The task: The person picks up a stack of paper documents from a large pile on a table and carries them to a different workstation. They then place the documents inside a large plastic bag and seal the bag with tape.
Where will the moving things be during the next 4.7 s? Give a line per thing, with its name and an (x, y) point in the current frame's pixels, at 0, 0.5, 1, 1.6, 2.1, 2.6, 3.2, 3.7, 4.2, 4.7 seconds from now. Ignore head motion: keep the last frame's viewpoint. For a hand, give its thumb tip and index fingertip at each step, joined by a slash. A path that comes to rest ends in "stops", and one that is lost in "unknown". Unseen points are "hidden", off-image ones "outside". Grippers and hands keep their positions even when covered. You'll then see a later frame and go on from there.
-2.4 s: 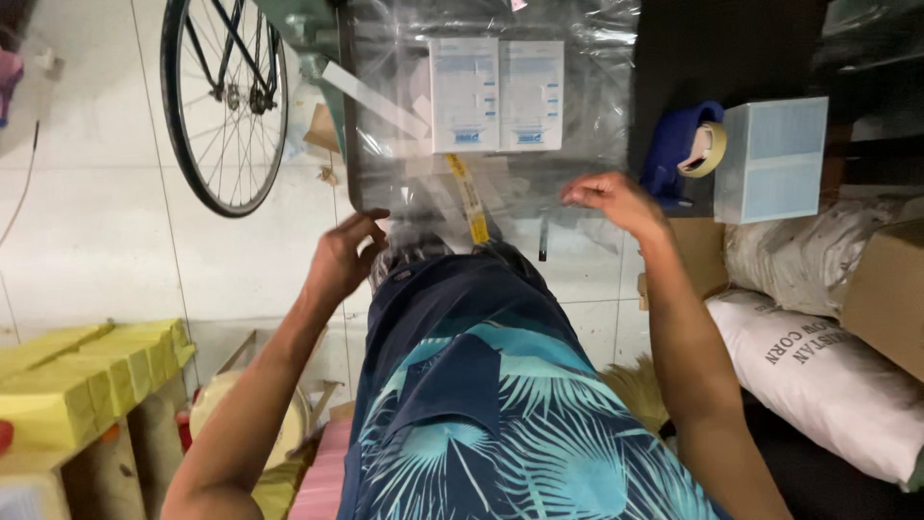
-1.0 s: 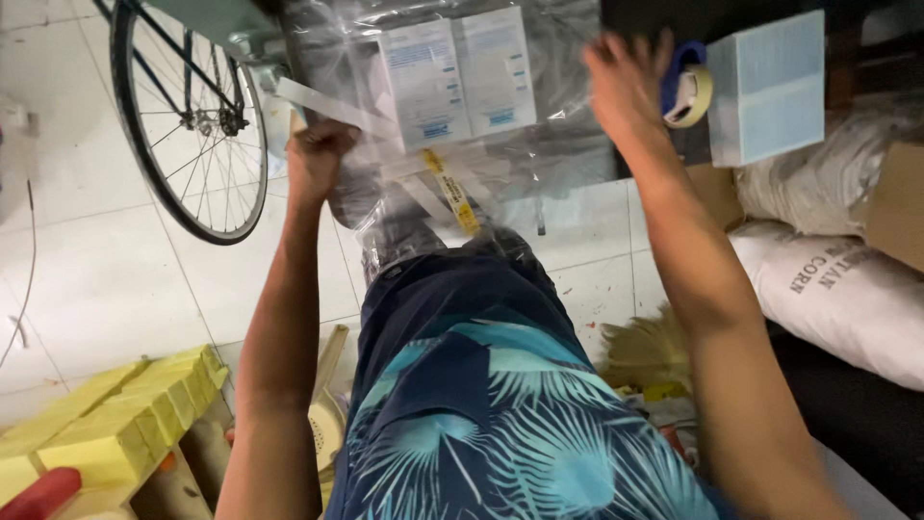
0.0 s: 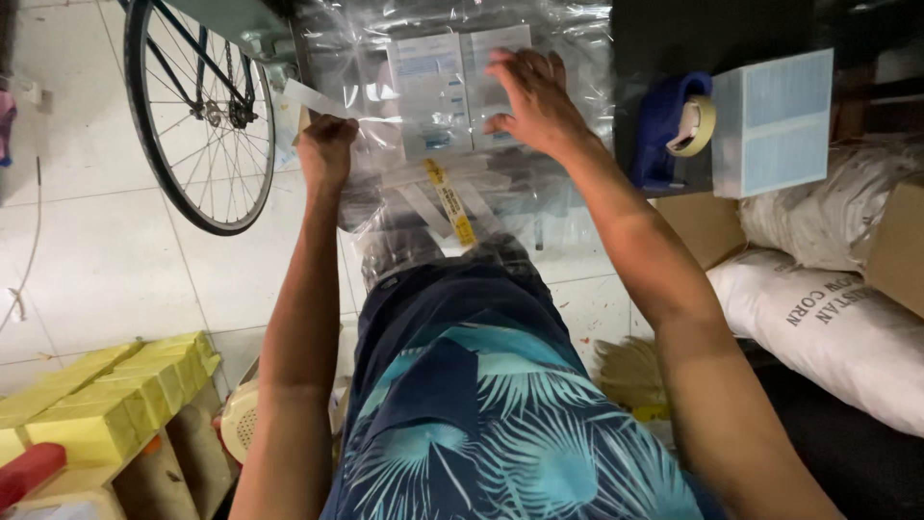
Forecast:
white and blue printed paper bundle: (462, 91) (474, 100) (474, 99) (470, 103) (462, 100) (463, 103) (462, 101) (475, 106) (473, 106) (467, 112)
left hand: (355, 130)/(355, 140) (472, 109)/(450, 64) (472, 107)/(454, 75) (489, 130)/(494, 107) (479, 123)/(488, 93) (480, 123)/(491, 94) (462, 100)/(460, 82) (476, 97)/(453, 71) (474, 98)/(459, 73) (469, 90)/(462, 74)
right hand: (494, 133)/(495, 75) (498, 102)/(505, 100) (496, 90)/(498, 85) (531, 72)/(512, 53) (637, 126)/(658, 101) (518, 132)/(537, 91) (510, 121)/(524, 99) (502, 100)/(511, 70) (502, 82)/(505, 68) (504, 78)/(501, 80)

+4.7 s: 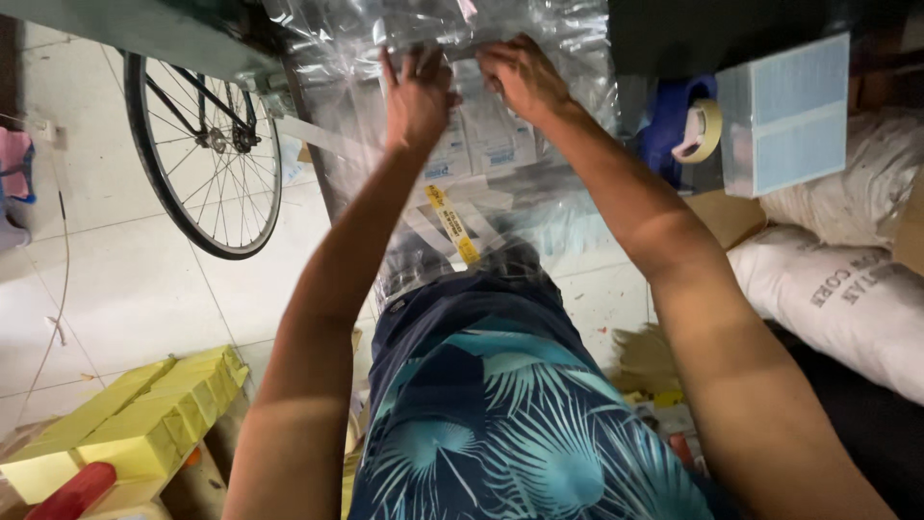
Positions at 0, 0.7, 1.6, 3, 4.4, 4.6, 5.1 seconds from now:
clear plastic wrapping sheet: (465, 127) (456, 98) (456, 89) (468, 114) (464, 107) (464, 115) (459, 118)
left hand: (461, 97)/(453, 81) (501, 156)/(486, 107) (506, 160)/(486, 105) (398, 68)/(342, 44) (474, 148)/(476, 136) (470, 147)/(476, 138) (464, 148)/(479, 127)
right hand: (498, 80)/(495, 83) outside (489, 43)/(495, 13) (528, 143)/(519, 136) (581, 138)/(577, 112) (663, 44)/(662, 58) (631, 58)/(638, 14)

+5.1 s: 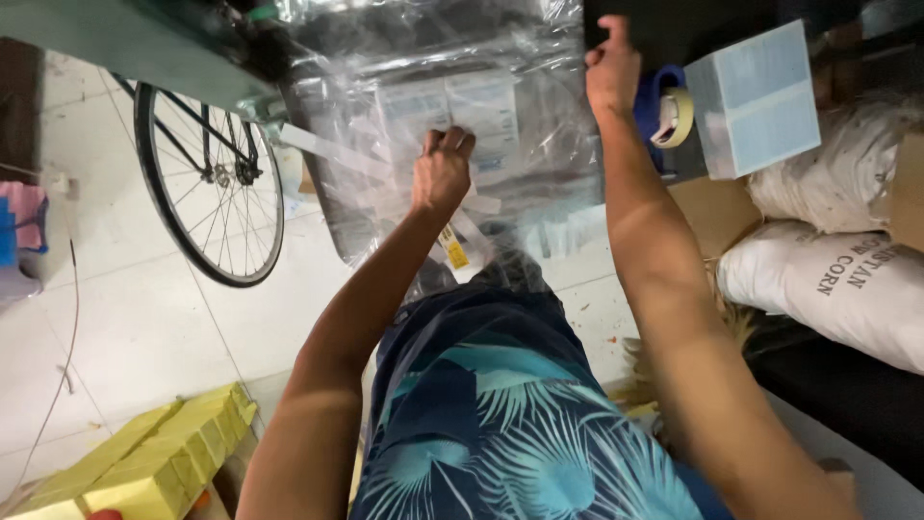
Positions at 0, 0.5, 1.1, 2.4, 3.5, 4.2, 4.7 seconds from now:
left hand: (456, 154)/(469, 133) (474, 156)/(475, 150) (461, 152)/(469, 120) (467, 191)/(470, 147) (473, 198)/(475, 144) (464, 175)/(446, 132) (411, 172)/(415, 163)
right hand: (604, 59)/(605, 18) (445, 196)/(455, 168) (441, 204)/(456, 141) (678, 159)/(677, 152) (486, 150)/(524, 99) (676, 144)/(665, 152) (654, 183)/(656, 180)

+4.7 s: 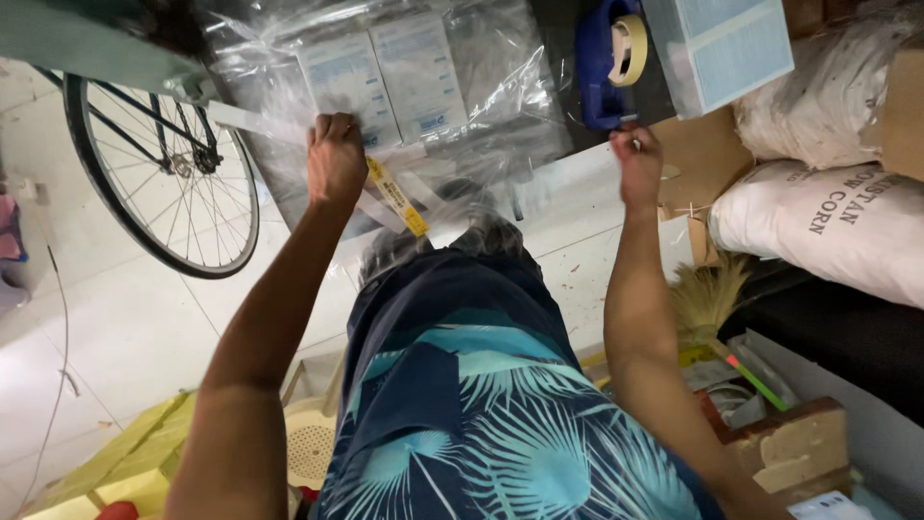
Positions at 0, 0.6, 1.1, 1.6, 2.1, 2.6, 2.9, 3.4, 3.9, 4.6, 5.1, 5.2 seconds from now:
white and blue printed paper bundle: (383, 87) (379, 90) (378, 79) (386, 90) (379, 119) (377, 133) (379, 144) (383, 149) stops
clear plastic wrapping sheet: (390, 87) (381, 89) (381, 80) (389, 91) (380, 133) (379, 143) (381, 160) (385, 157) (383, 155) (381, 148) stops
left hand: (357, 145)/(359, 134) (348, 143)/(353, 130) (356, 144)/(365, 120) (370, 55)/(378, 53) (356, 96)/(346, 95) (348, 134)/(340, 103) (368, 55)/(364, 69) (336, 32)/(315, 20) (371, 64)/(370, 76) (388, 63)/(386, 60) (380, 70)/(383, 79) (373, 61)/(376, 64)
right hand: (620, 132)/(621, 129) (384, 144)/(396, 91) (437, 181)/(475, 139) (377, 123)/(378, 114) (398, 140)/(436, 133) (397, 129)/(422, 99) (385, 99)/(378, 62) (346, 100)/(372, 65) (372, 46)/outside outside (432, 9)/(431, 7) (446, 22)/(444, 12)

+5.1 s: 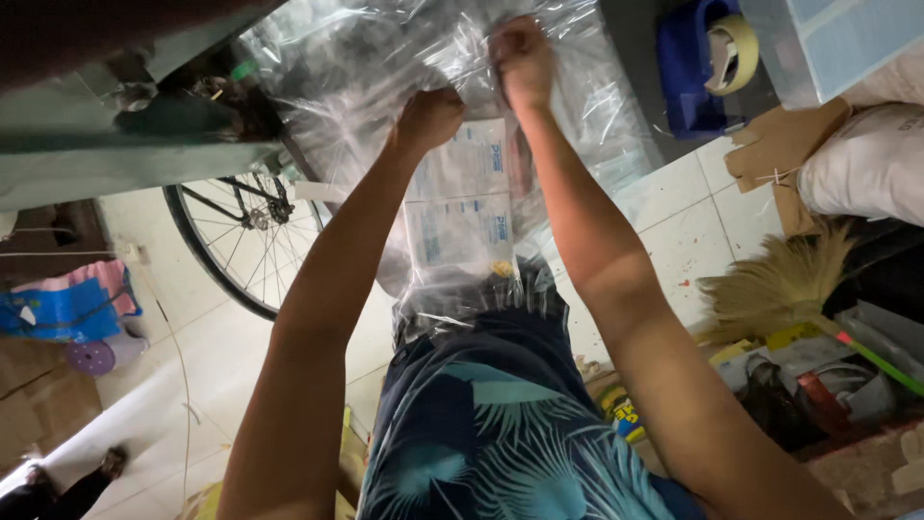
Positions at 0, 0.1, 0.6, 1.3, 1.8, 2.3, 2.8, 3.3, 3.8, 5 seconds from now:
clear plastic wrapping sheet: (459, 194) (457, 194) (459, 200) (459, 205) (456, 206) (459, 218) (459, 219) (453, 220) (456, 215) (450, 227)
left hand: (450, 112)/(453, 119) (443, 104)/(446, 106) (423, 54)/(433, 34) (440, 86)/(442, 58) (431, 144)/(427, 96) (436, 146)/(441, 111) (444, 165)/(434, 116) (452, 193)/(438, 162) (444, 190)/(448, 159) (438, 195)/(450, 172)
right hand: (504, 44)/(504, 44) (523, 58)/(519, 47) (468, 122)/(476, 129) (470, 118)/(457, 118) (447, 144)/(439, 102) (458, 161)/(441, 152) (452, 163)/(447, 160) (445, 167)/(450, 173) (768, 91)/(789, 84) (446, 162)/(438, 157)

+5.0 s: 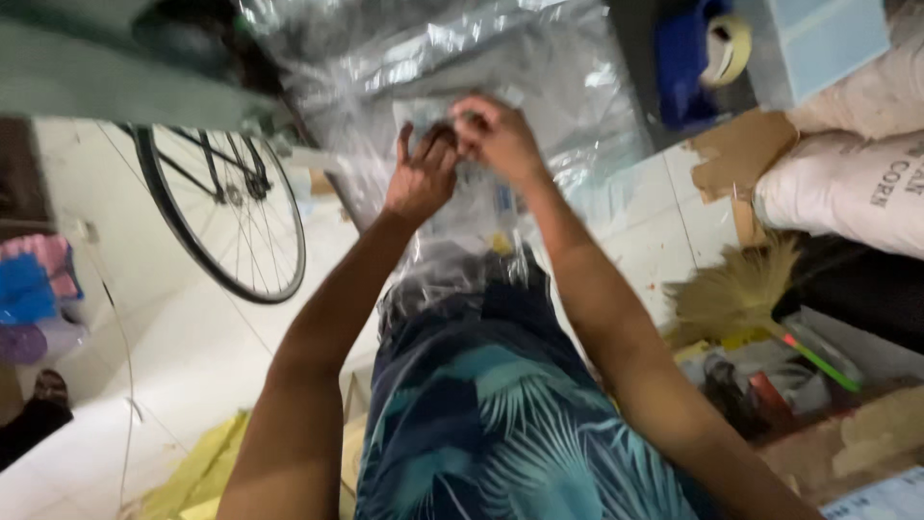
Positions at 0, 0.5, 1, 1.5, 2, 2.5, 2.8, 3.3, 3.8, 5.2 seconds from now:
white and blue printed paper bundle: (453, 172) (452, 165) (452, 162) (452, 164) (451, 166) (453, 168) (455, 160) (445, 153) (453, 157) (457, 183)
clear plastic wrapping sheet: (455, 195) (453, 188) (452, 186) (453, 187) (453, 189) (453, 191) (456, 180) (459, 165) (482, 164) (449, 166)
left hand: (444, 162)/(459, 138) (453, 159)/(473, 146) (459, 158)/(466, 151) (459, 154)/(462, 143) (453, 168)/(458, 133) (454, 175)/(461, 145) (429, 187)/(400, 168) (448, 215)/(439, 204) (454, 107)/(468, 82) (383, 84)/(372, 68)
right hand: (459, 125)/(451, 120) (501, 163)/(488, 171) (491, 163)/(483, 170) (492, 156)/(490, 159) (453, 111)/(459, 126) (516, 175)/(550, 182) (510, 181)/(516, 157) (463, 117)/(463, 96) (448, 230)/(444, 221) (422, 135)/(442, 118)

